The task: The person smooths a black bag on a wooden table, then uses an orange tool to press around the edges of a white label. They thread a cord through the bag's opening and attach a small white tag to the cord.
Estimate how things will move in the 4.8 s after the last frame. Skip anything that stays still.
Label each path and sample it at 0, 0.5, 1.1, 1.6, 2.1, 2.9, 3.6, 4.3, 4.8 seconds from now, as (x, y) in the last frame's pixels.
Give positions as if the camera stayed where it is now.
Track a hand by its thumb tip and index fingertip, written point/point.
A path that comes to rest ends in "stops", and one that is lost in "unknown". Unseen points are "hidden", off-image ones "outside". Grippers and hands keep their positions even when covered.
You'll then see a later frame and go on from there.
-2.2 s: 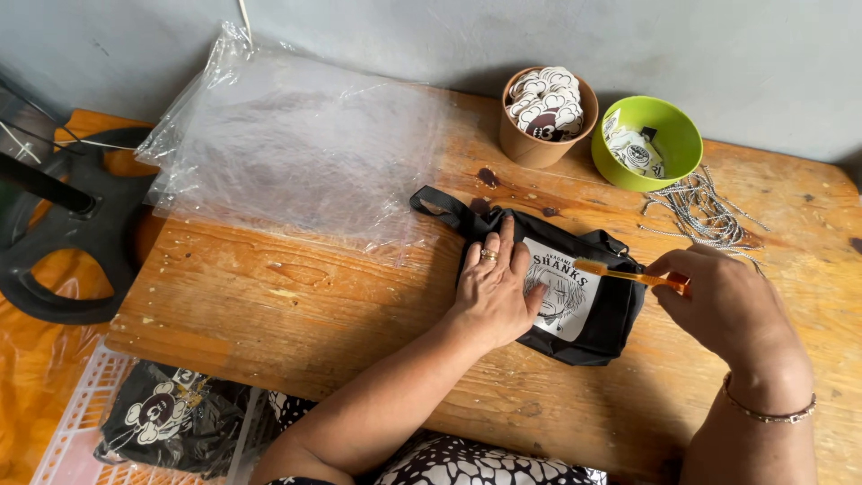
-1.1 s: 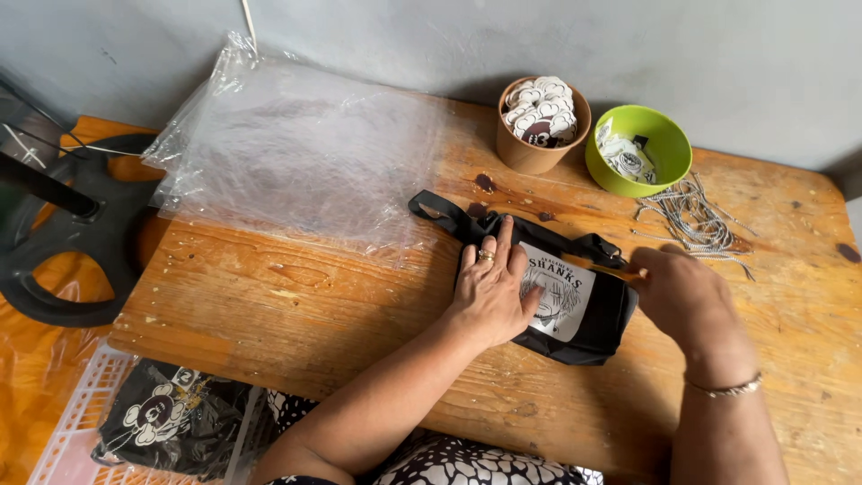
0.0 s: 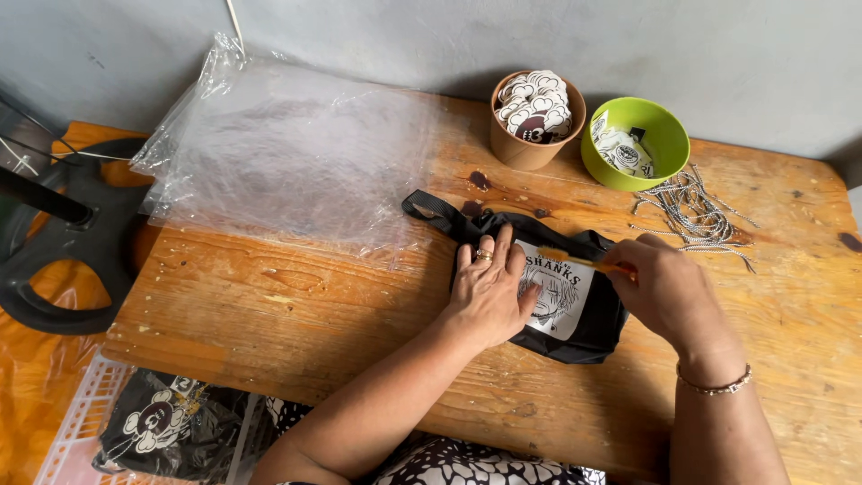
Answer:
orange toothbrush: (591, 264) (621, 273) (578, 254) (555, 248) (624, 277) (578, 255) (640, 261) (588, 276) (578, 274)
left hand: (538, 288)/(516, 251) (539, 287)/(514, 249) (537, 293)/(516, 250) (538, 291)/(517, 251) (540, 288)/(516, 262) (536, 288)/(520, 255) (540, 285)/(513, 259) (514, 263)/(503, 262) (517, 269)/(500, 263)
right hand: (613, 273)/(605, 263) (648, 282)/(643, 275) (585, 256)/(581, 255) (569, 250)/(558, 250) (655, 288)/(645, 281) (594, 262)/(592, 257) (665, 276)/(659, 268) (608, 292)/(608, 281) (597, 292)/(597, 280)

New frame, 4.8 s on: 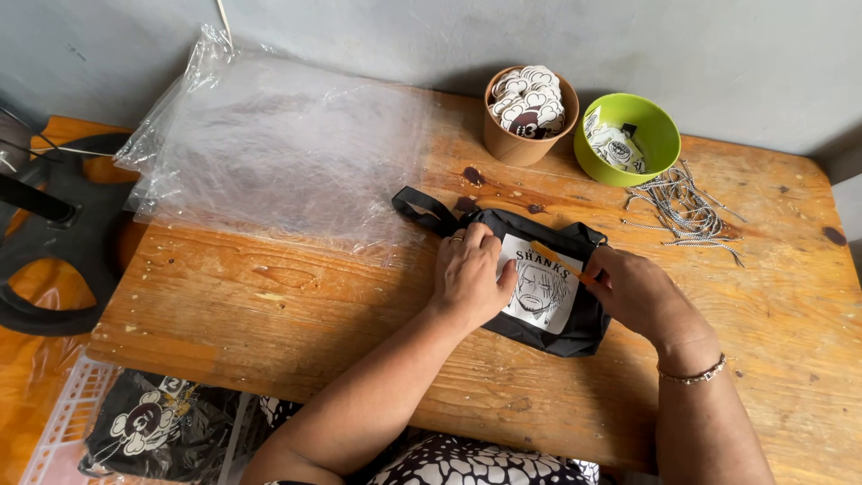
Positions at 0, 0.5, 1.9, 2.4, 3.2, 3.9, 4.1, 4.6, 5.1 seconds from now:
orange toothbrush: (571, 269) (571, 272) (580, 280) (583, 280) (569, 249) (637, 259) (610, 255) (629, 263) (588, 267)
left hand: (510, 265)/(494, 258) (514, 260)/(495, 253) (513, 267)/(509, 229) (512, 269)/(519, 229) (511, 270)/(509, 225) stops
right hand: (590, 287)/(590, 275) (592, 284)/(596, 283) (600, 291)/(598, 285) (604, 289)/(601, 287) (583, 266)/(582, 250) (661, 272)/(654, 264) (627, 265)/(624, 257) (655, 276)/(645, 268) (616, 278)/(603, 270)

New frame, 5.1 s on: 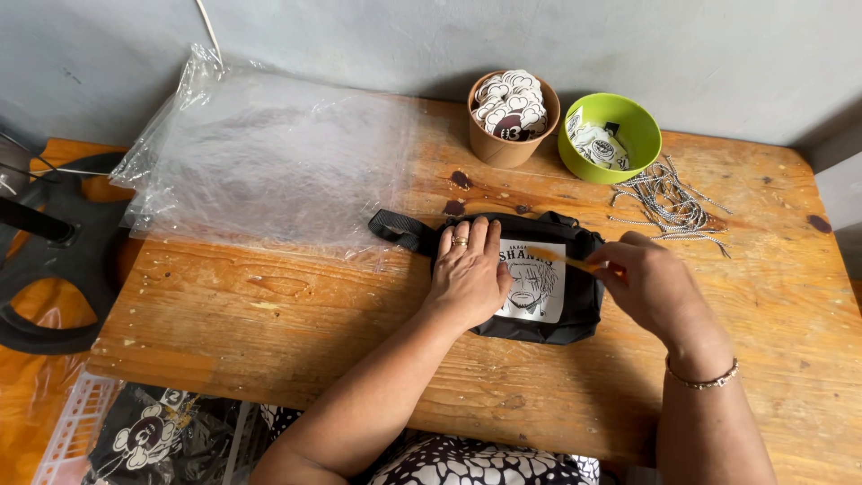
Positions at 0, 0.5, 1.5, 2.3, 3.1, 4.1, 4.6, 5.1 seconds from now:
black pouch with white printed label: (520, 278) (515, 274) (521, 273) (522, 275) (508, 291) (498, 288) (499, 295) (502, 295)
orange toothbrush: (576, 263) (573, 263) (544, 310) (576, 259) (632, 257) (661, 274) stops
left hand: (505, 265)/(495, 222) (473, 234)/(483, 209) (494, 243)/(503, 227) (512, 274)/(499, 243) (523, 241)/(504, 230) (526, 221)/(519, 210) (523, 228)/(529, 213) (539, 223)/(535, 203)
right hand: (604, 273)/(591, 265) (599, 271)/(587, 264) (558, 312)/(557, 314) (591, 268)/(587, 259) (641, 267)/(641, 247) (551, 247)/(559, 210) (546, 252)/(554, 218) (550, 253)/(554, 223)

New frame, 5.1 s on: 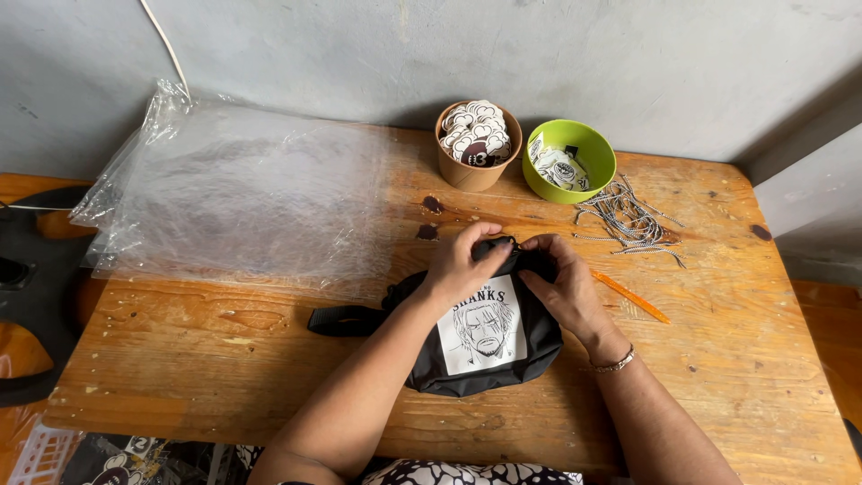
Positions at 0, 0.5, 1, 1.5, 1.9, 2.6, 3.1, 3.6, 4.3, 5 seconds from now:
black pouch with white printed label: (477, 318) (477, 323) (474, 330) (475, 330) (478, 333) stops
left hand: (508, 247)/(503, 228) (510, 254)/(504, 237) (507, 267)/(509, 239) (504, 273)/(501, 232) (502, 276)/(497, 238) (509, 271)/(513, 263) (517, 284)/(514, 266) (520, 276)/(508, 269) (521, 269)/(511, 263) (523, 268)/(514, 263)
right hand: (521, 274)/(522, 245) (512, 279)/(515, 254) (517, 273)/(522, 254) (522, 273)/(517, 265) (514, 278)/(512, 268) (510, 279)/(516, 271) (519, 262)/(526, 265) (517, 258)/(527, 268) (586, 237)/(577, 221) (579, 239)/(580, 234)

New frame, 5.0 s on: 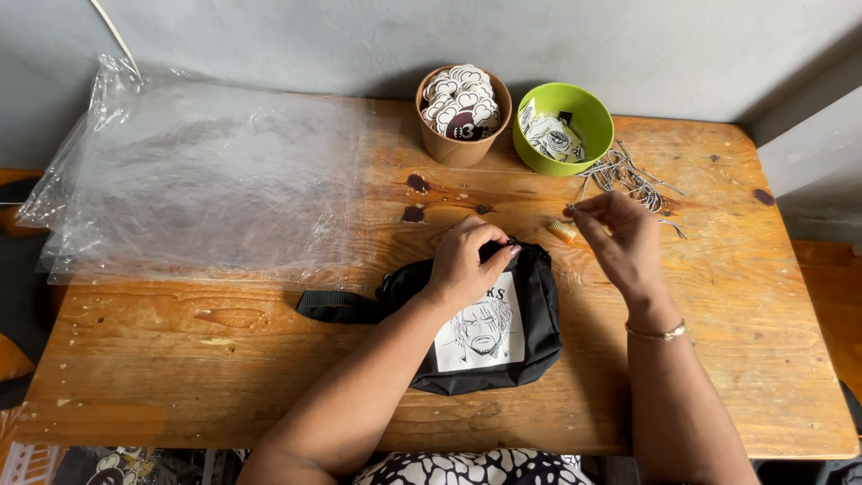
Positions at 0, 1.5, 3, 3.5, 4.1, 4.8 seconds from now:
black-and-white cord: (575, 209) (543, 250) (518, 241) (514, 244) (525, 250) hidden
right hand: (574, 215)/(575, 210) (578, 266)/(577, 251) (529, 241)/(526, 231) (532, 246)/(522, 244) (531, 249)/(530, 248) (533, 262)/(532, 262)

